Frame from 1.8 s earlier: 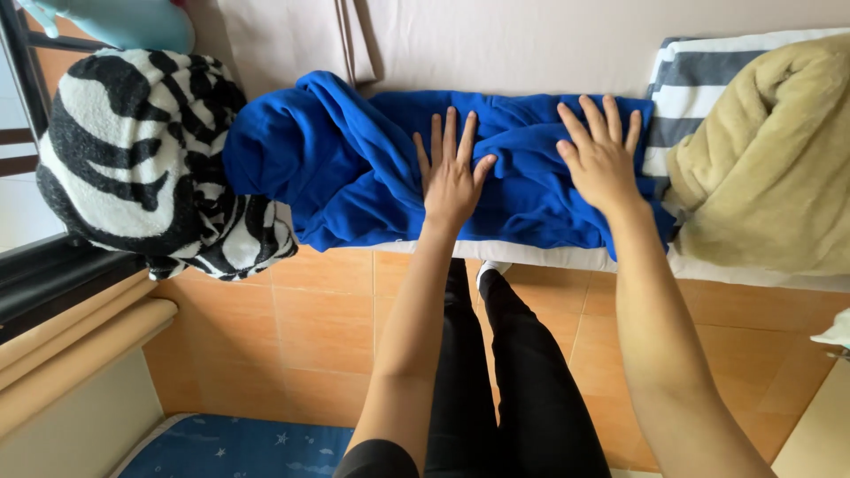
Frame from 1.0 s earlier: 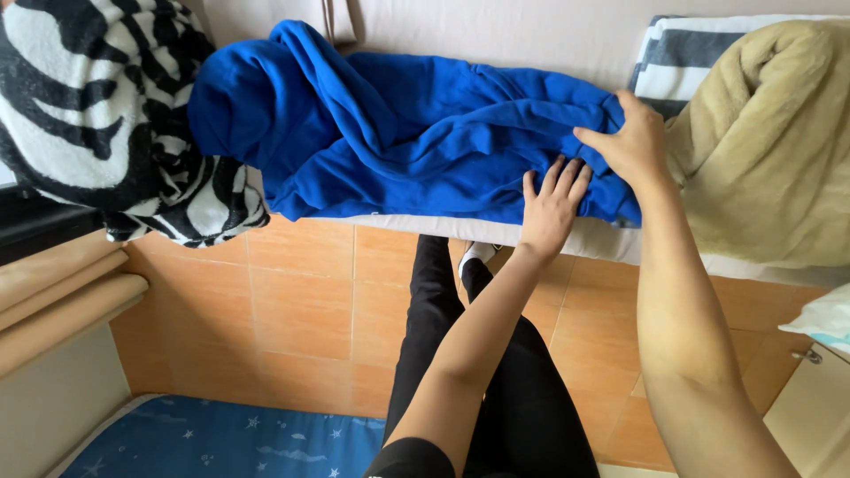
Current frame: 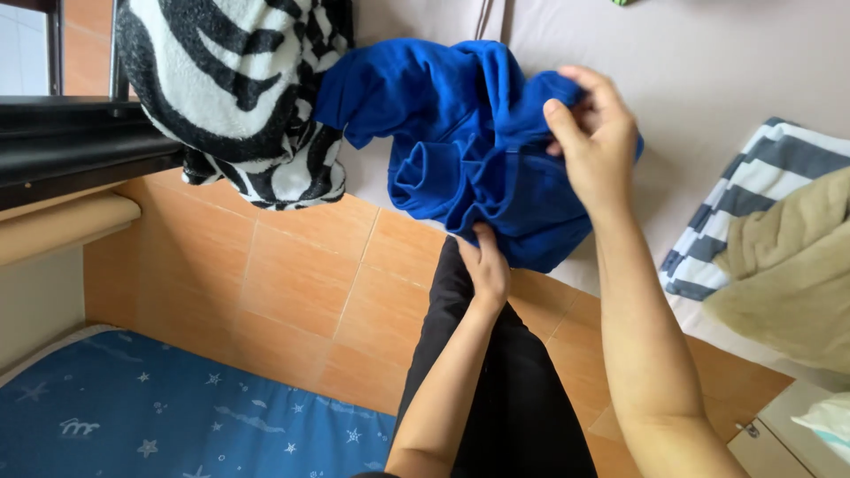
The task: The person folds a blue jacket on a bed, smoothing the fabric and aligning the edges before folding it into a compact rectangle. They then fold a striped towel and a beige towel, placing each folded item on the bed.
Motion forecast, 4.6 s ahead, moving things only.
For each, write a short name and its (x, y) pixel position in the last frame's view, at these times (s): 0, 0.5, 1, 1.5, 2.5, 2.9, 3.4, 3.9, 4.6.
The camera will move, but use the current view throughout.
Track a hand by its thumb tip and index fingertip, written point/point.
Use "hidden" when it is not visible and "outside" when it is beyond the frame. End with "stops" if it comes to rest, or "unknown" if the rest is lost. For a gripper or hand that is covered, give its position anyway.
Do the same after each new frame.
blue zip-up hooded jacket: (491, 153) (498, 149) (513, 150) (502, 162) (533, 141) (515, 147) (505, 166) (536, 171) (509, 152)
left hand: (482, 219)/(478, 200) (416, 190)/(364, 188) (392, 125)/(366, 117) (365, 132)/(325, 99) (456, 144)/(493, 130) (503, 186)/(418, 159) (443, 194)/(419, 172) (489, 161)/(449, 131) (509, 192)/(450, 175)
right hand: (546, 106)/(558, 74) (474, 147)/(482, 103) (453, 162)/(468, 108) (453, 188)/(463, 139) (521, 209)/(558, 141) (537, 66)/(579, 12) (457, 63)/(463, 64) (538, 69)/(554, 91) (559, 170)/(573, 136)

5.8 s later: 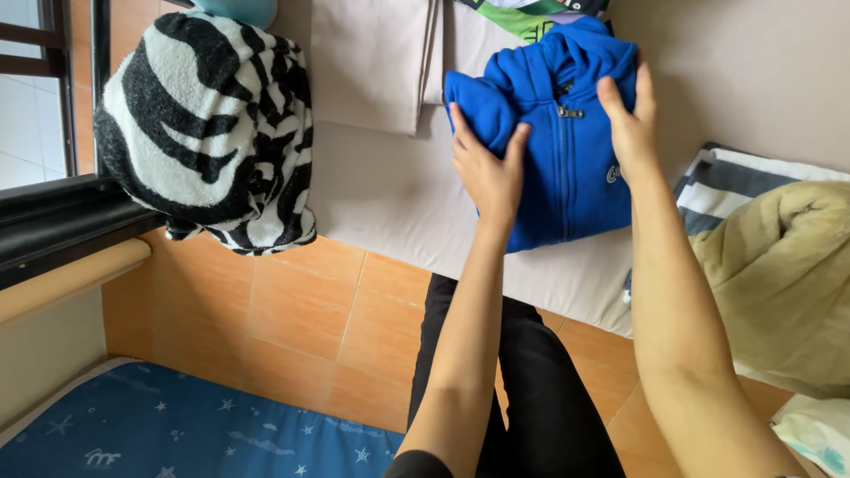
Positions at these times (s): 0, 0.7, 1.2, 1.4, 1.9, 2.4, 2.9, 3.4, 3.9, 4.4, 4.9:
blue zip-up hooded jacket: (555, 139) (553, 153) (557, 152) (563, 150) (561, 142) (555, 148) (705, 53) outside outside (764, 150) (764, 150)
beige towel: (777, 285) (777, 285) (777, 285) (777, 285) (777, 285) (777, 285) (777, 285) (777, 285) (777, 285) (777, 285) (730, 227)
left hand: (527, 126)/(449, 108) (491, 153)/(458, 157) (508, 185)/(463, 162) (540, 185)/(488, 132) (485, 122)/(470, 118) (472, 111)/(449, 139) (567, 114)/(528, 102) outside outside (661, 128)/(665, 68) (605, 246)/(601, 214)
right hand: (606, 80)/(633, 53) (555, 111)/(575, 45) (541, 106)/(598, 131) (531, 107)/(576, 145) (595, 73)/(604, 51) (569, 106)/(589, 67) (665, 135)/(656, 135) outside outside (664, 146)/(711, 117) (707, 261)/(734, 252)

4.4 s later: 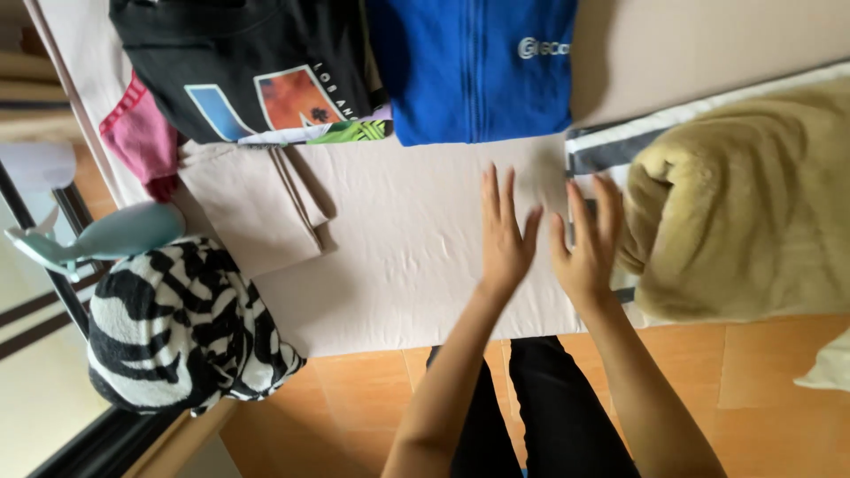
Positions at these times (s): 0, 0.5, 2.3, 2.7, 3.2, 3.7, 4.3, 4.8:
beige towel: (744, 206) (705, 233) (670, 399) (584, 375) (694, 407) stops
grey and white striped towel: (604, 179) (604, 179) (459, 238) (417, 323) (373, 315) (215, 413) (277, 380) (428, 325)
grey and white striped towel: (608, 173) (608, 173) (477, 283) (429, 368) (380, 376) (262, 462) (487, 389) (542, 320)
left hand: (540, 207)/(508, 169) (539, 332)/(529, 299) (531, 385)/(537, 375) (470, 389)/(472, 371) (379, 423)/(390, 402) outside/(302, 475) outside (386, 385)/(362, 357)
right hand: (555, 216)/(571, 185) (666, 285)/(688, 268) (517, 456)/(525, 449) (476, 432)/(492, 396) (464, 433)/(485, 396) (501, 411)/(497, 387) (587, 380)/(567, 357) (596, 367)/(604, 344)

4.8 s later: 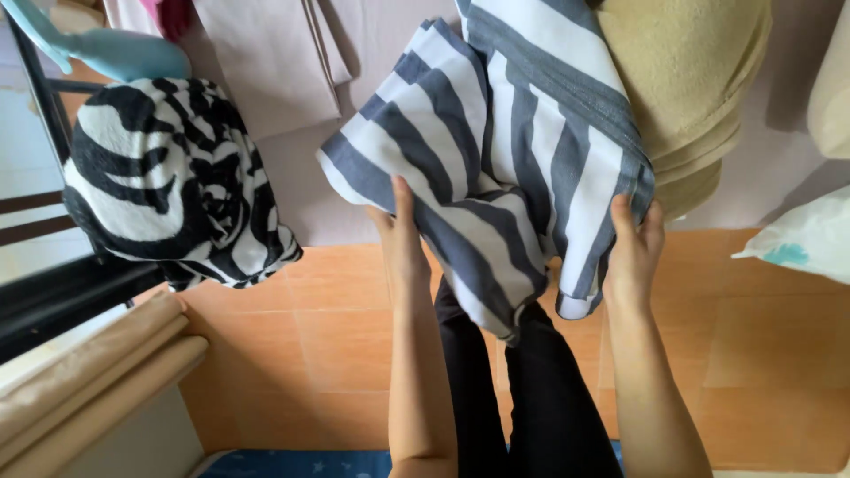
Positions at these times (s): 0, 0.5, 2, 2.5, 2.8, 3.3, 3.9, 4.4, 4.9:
grey and white striped towel: (438, 179) (422, 190) outside outside outside outside outside outside outside
left hand: (393, 182)/(368, 177) (436, 236)/(397, 209) outside outside outside outside outside outside outside
right hand: (622, 198)/(630, 186) (558, 232)/(558, 216) outside outside outside outside outside outside unknown

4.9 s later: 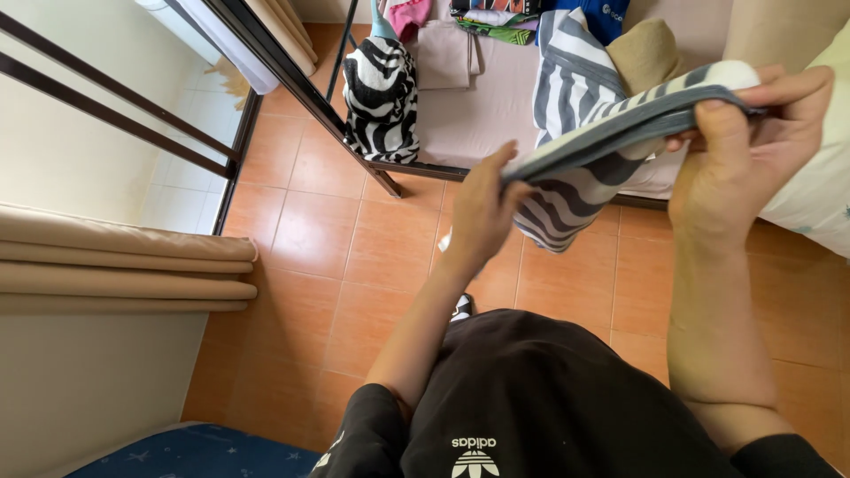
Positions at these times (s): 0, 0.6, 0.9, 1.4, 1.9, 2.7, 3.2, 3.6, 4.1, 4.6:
grey and white striped towel: (598, 159) (535, 213) (505, 228) (556, 236) (547, 201) (570, 222) (572, 217) (553, 236) (586, 199) (567, 190)
left hand: (520, 180)/(512, 144) (527, 142)/(524, 163) (499, 133)/(488, 153) (530, 204)/(524, 193) (528, 192)/(511, 168) (529, 183)/(533, 174) (542, 203)/(544, 190) (554, 193)/(545, 184) (563, 246)/(558, 213) (538, 209)/(507, 127)
right hand: (715, 100)/(748, 109) (535, 209)/(565, 185) (528, 220)/(532, 203) (544, 204)/(548, 189) (608, 161)/(617, 153) (609, 170)/(616, 165) (610, 155)/(616, 150) (569, 197)/(560, 179) (655, 141)/(650, 137) (625, 156)/(612, 152)

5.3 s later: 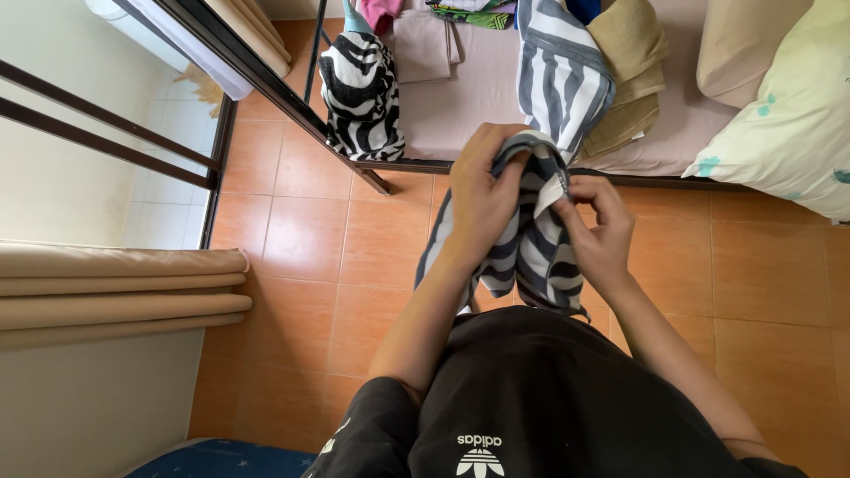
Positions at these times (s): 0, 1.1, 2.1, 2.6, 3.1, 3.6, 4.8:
grey and white striped towel: (529, 219) (488, 181) (531, 227) (529, 191) (548, 229) (526, 228) (532, 231)
left hand: (525, 152)/(530, 132) (387, 116)/(397, 122) (546, 192)/(533, 176) (479, 155)/(460, 149) (520, 196)/(515, 174) (554, 213)/(556, 173) (531, 184)/(545, 174)
right hand: (556, 200)/(567, 193) (576, 191)/(574, 196) (566, 228)/(576, 205) (569, 200)/(578, 180) (588, 216)/(591, 196) (578, 213)/(575, 195) (567, 191)/(570, 191)

